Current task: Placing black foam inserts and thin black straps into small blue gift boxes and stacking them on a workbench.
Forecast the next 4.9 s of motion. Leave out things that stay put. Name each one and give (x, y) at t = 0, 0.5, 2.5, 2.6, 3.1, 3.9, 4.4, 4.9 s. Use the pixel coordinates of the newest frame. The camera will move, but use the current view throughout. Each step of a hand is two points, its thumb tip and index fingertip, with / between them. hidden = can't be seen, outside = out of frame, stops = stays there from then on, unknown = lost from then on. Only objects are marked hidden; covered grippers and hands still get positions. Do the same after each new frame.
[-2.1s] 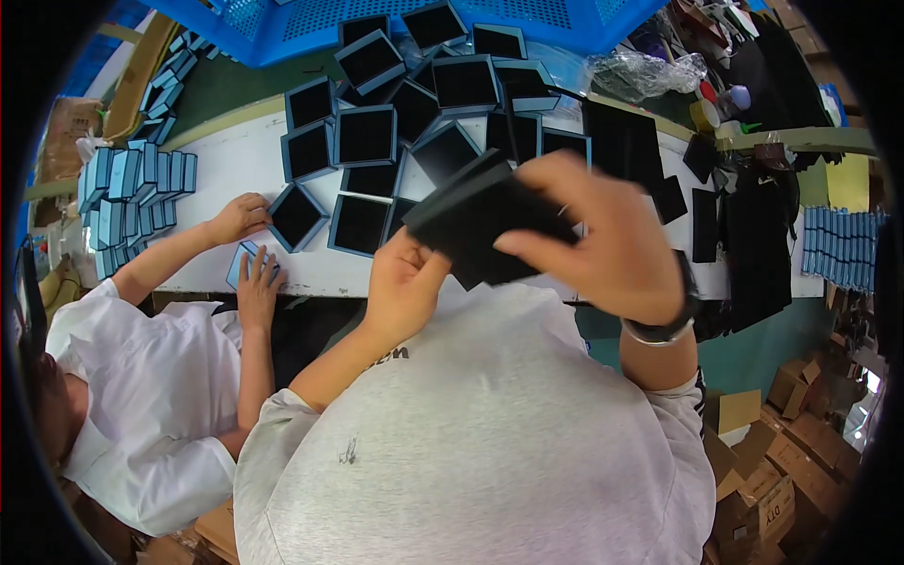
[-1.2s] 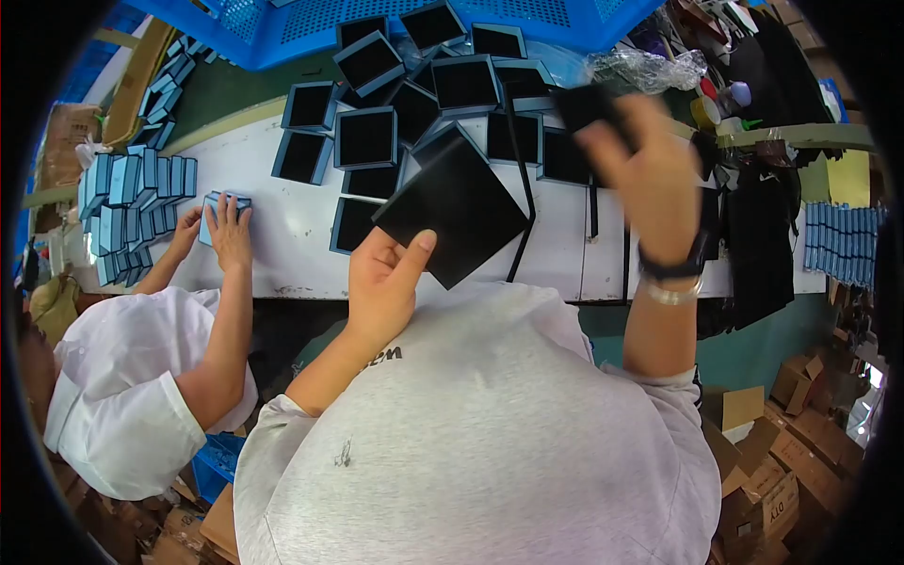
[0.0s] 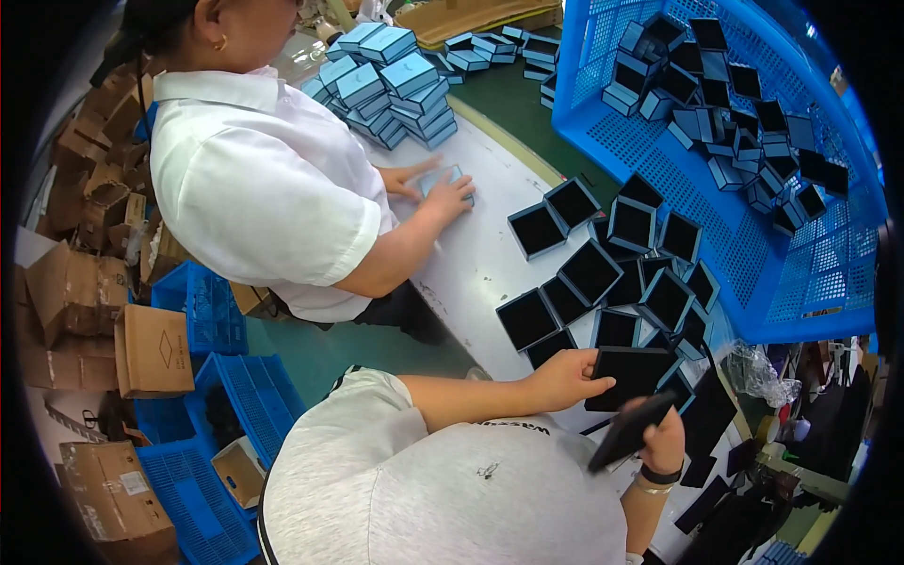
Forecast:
black square foam insert: (629, 379) (627, 392) (604, 379) (591, 374) (576, 346) (575, 310) (578, 309) (566, 317)
black square foam insert: (631, 431) (700, 380) (690, 375) (691, 370) (749, 351) hidden hidden hidden
left hand: (612, 384)/(615, 375) (609, 394)/(611, 373) (598, 379)/(611, 366) (582, 383)/(601, 357) (579, 325)/(582, 313) (569, 289)/(569, 289) (572, 287)/(574, 286) (562, 296)/(563, 294)
right hand: (654, 423)/(649, 401) (710, 405)/(704, 392) (695, 401)/(695, 393) (697, 399)/(700, 389) (756, 359)/(770, 339) (715, 160)/(707, 145) (725, 172)/(724, 168) (741, 164)/(736, 153)

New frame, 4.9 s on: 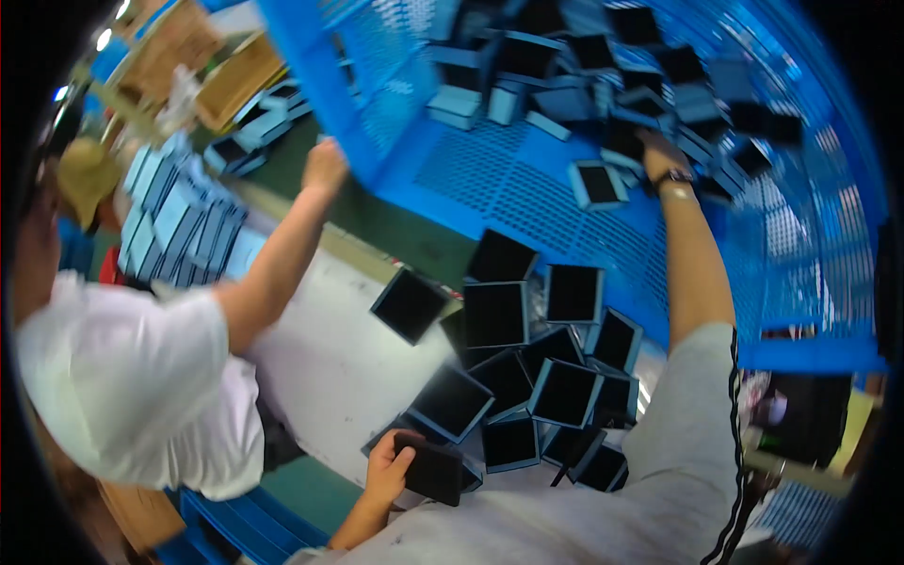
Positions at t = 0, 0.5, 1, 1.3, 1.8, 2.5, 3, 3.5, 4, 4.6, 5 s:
black square foam insert: (429, 470) (432, 474) (424, 468) (414, 470) (387, 485) (413, 487) (470, 505) (503, 497) (494, 496) stops
black square foam insert: hidden (638, 266) (619, 263) (614, 317) (592, 428) outside (530, 542) outside (519, 557) (525, 562) (521, 544)
small blue gift box: (597, 184) (597, 184) (597, 184) (604, 174) (699, 410) (500, 527) (517, 504) hidden hidden hidden hidden
small blue gift box: (623, 145) (645, 233) (605, 216) (606, 234) (669, 476) (498, 560) (513, 555) (515, 548) (512, 544) (517, 542) (515, 528)
left hand: (418, 449)/(422, 438) (416, 450)/(423, 441) (406, 447)/(411, 440) (395, 452)/(399, 445) (367, 471)/(369, 456) (394, 500)/(403, 486) (452, 515)/(457, 495) (496, 501)/(512, 481) (495, 496)/(510, 480) (483, 504)/(493, 485) (482, 525)/(510, 506)
right hand: (656, 148)/(647, 133) (651, 254)/(659, 237) (629, 232)/(625, 200) (607, 194)/(598, 185) (696, 450)/(685, 433) (496, 564)/(498, 562) (522, 536)/(515, 525) (551, 552)/(558, 542) (524, 531)/(544, 521) outside/(518, 558) (506, 556)/(511, 540)

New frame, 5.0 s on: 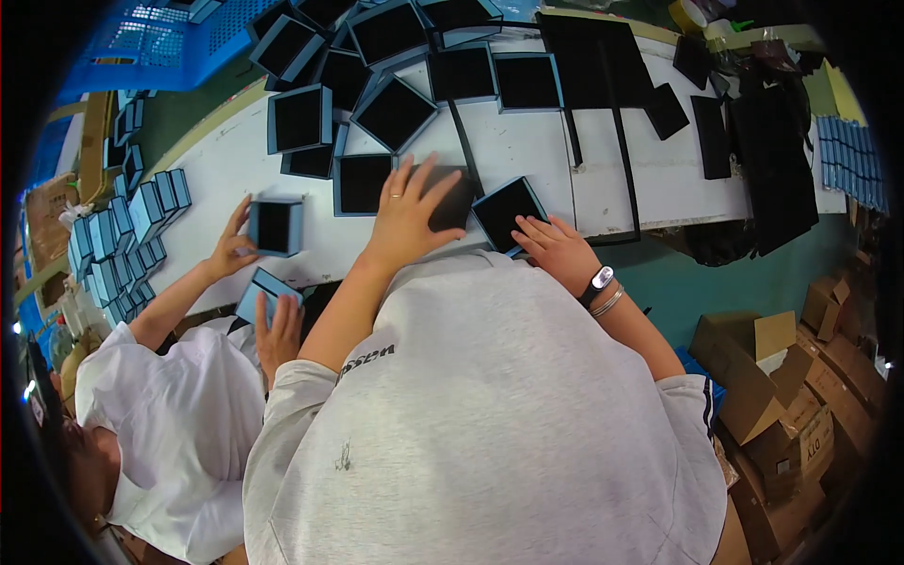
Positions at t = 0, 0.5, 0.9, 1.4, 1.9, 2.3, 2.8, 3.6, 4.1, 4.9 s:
black square foam insert: (448, 198) (442, 197) (442, 181) (443, 180) (449, 172) (433, 179) (352, 190) stops
black square foam insert: (508, 213) (515, 209) (534, 195) (531, 197) (528, 200) (515, 163) (434, 206) (407, 195) stops
small blue gift box: hidden hidden (441, 184) (442, 183) (449, 173) (435, 179) (352, 190) stops
small blue gift box: (508, 215) (515, 210) (534, 195) (514, 213) (531, 202) (515, 163) (433, 208) (408, 196) stops
small blue gift box: (363, 184) (363, 184) (363, 184) (363, 184) (363, 184) (363, 184) (280, 249) (281, 249) (281, 249) hidden
thin black foam strap: (460, 134) (460, 134) (460, 134) (460, 134) (460, 134) (460, 134) (460, 134) (510, 228) (646, 409) (597, 317)
left hand: (454, 225)/(449, 173) (446, 207)/(435, 170) (445, 211)/(427, 165) (432, 215)/(428, 201) (434, 200)/(436, 184) (414, 222)/(425, 211) (295, 281)/(292, 268) (475, 241)/(504, 188) (571, 375)/(580, 358) (592, 323)/(580, 314)
right hand: (531, 258)/(516, 231) (526, 235)/(501, 210) (473, 221)/(465, 179) (477, 205)/(474, 166) (555, 202)/(567, 201) (545, 178)/(566, 133) (451, 197)/(448, 172) (521, 255)/(521, 237) (717, 452)/(717, 433) (599, 298)/(582, 314)

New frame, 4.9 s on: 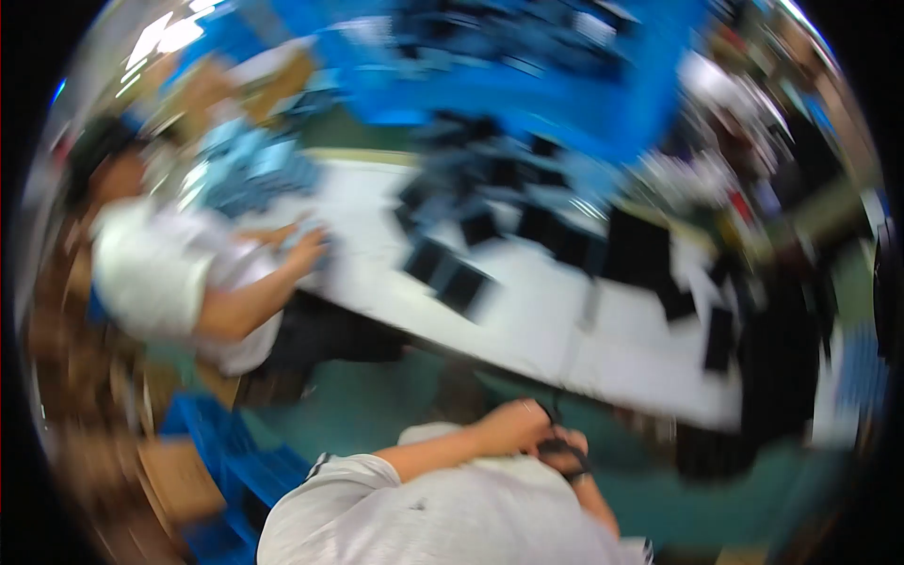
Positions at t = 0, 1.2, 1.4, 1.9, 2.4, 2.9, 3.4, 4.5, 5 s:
left hand: (548, 442)/(543, 433) (480, 414)/(478, 402) (447, 435)/(448, 424) (440, 445)/(442, 434) (443, 441)/(446, 428) (443, 417)/(445, 409) (381, 350)/(393, 353) (378, 317)/(377, 317) (371, 327)/(373, 319)
right hand: (565, 434)/(544, 438) (537, 409)/(533, 408) (522, 407)/(520, 406) (484, 387)/(481, 388) (478, 385)/(475, 386) (491, 375)/(487, 377) (633, 453)/(631, 454) outside outside

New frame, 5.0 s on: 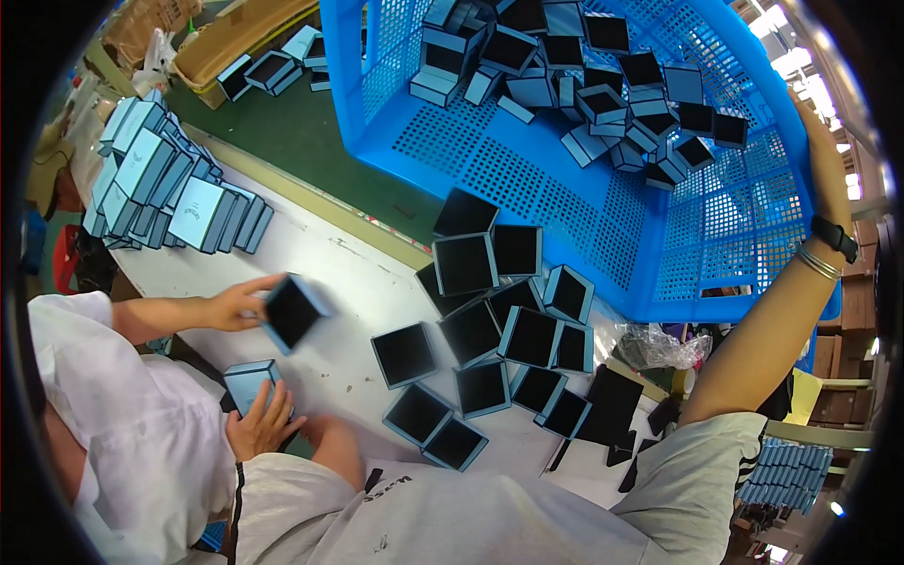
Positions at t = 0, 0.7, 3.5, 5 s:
small blue gift box: hidden hidden (441, 151) (445, 130)
left hand: (321, 445)/(318, 428) (290, 357)/(289, 327) (307, 445)/(322, 441) (300, 431)/(320, 432)
right hand: (799, 99)/(786, 85) (478, 94)/(474, 54) (452, 97)/(456, 101) (461, 163)/(462, 159)

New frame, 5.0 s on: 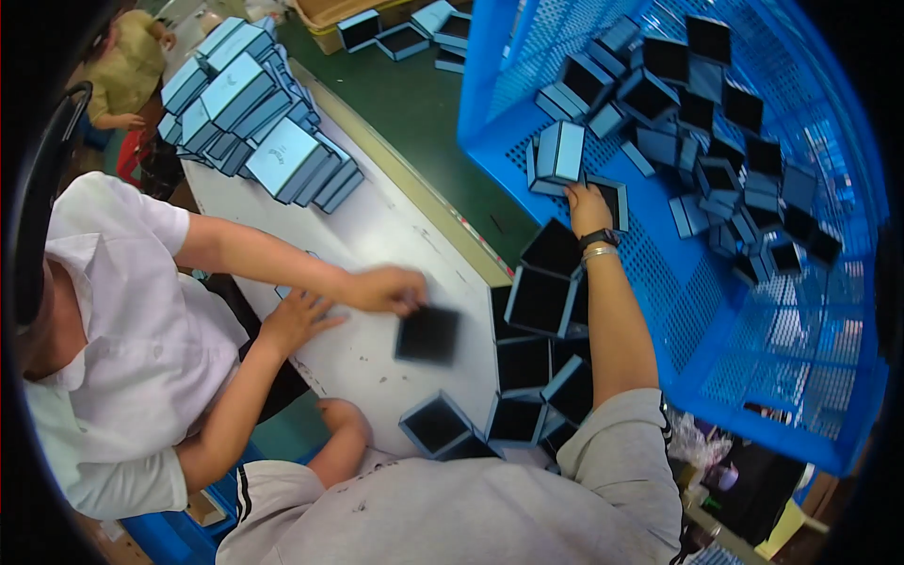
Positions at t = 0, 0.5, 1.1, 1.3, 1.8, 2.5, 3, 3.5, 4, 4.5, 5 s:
black square foam insert: (435, 424) (435, 424) (416, 388) (402, 374) stops
black square foam insert: (468, 449) (468, 449) (454, 425) (451, 427) (446, 429) (446, 429) (446, 429) (446, 429) (446, 429) (446, 429) hidden
small blue gift box: (435, 424) (435, 424) (416, 390) (402, 375) stops
small blue gift box: (468, 449) (468, 449) (453, 425) (449, 428) (445, 428) (445, 428) (445, 428) (445, 428) (445, 428) (445, 428) hidden
small blue gift box: (561, 153) (623, 466) (490, 502) (490, 502) (489, 495) (438, 498) stops
small blue gift box: (541, 172) (594, 452) (511, 500) (501, 501) stops
small blue gift box: (609, 205) (652, 492) (531, 519) (527, 523) (527, 523) (527, 523) (527, 523) (527, 523) (527, 523) (527, 523) hidden
stack of black foam squares: hidden hidden (619, 487) (619, 487) (627, 467) (558, 509) (477, 535) (503, 477) (532, 474) (481, 454) hidden
left hand: (317, 399)/(336, 404) (317, 388)/(335, 382) (427, 442)/(448, 430) (446, 466)/(458, 448) (476, 488)/(491, 471) (489, 553)/(509, 533) (471, 536)/(479, 494) (485, 496)/(500, 481) (498, 477)/(511, 460) (456, 458)/(470, 436) (450, 529)/(471, 498)
right hand: (566, 192)/(568, 187) (613, 493)/(621, 478) (494, 519)/(502, 509) (573, 518)/(578, 513) (621, 491)/(624, 489) (555, 527)/(559, 512) (497, 540)/(485, 531) (519, 532)/(566, 510) (560, 464)/(574, 438) (513, 483)/(517, 460) (447, 519)/(452, 503)

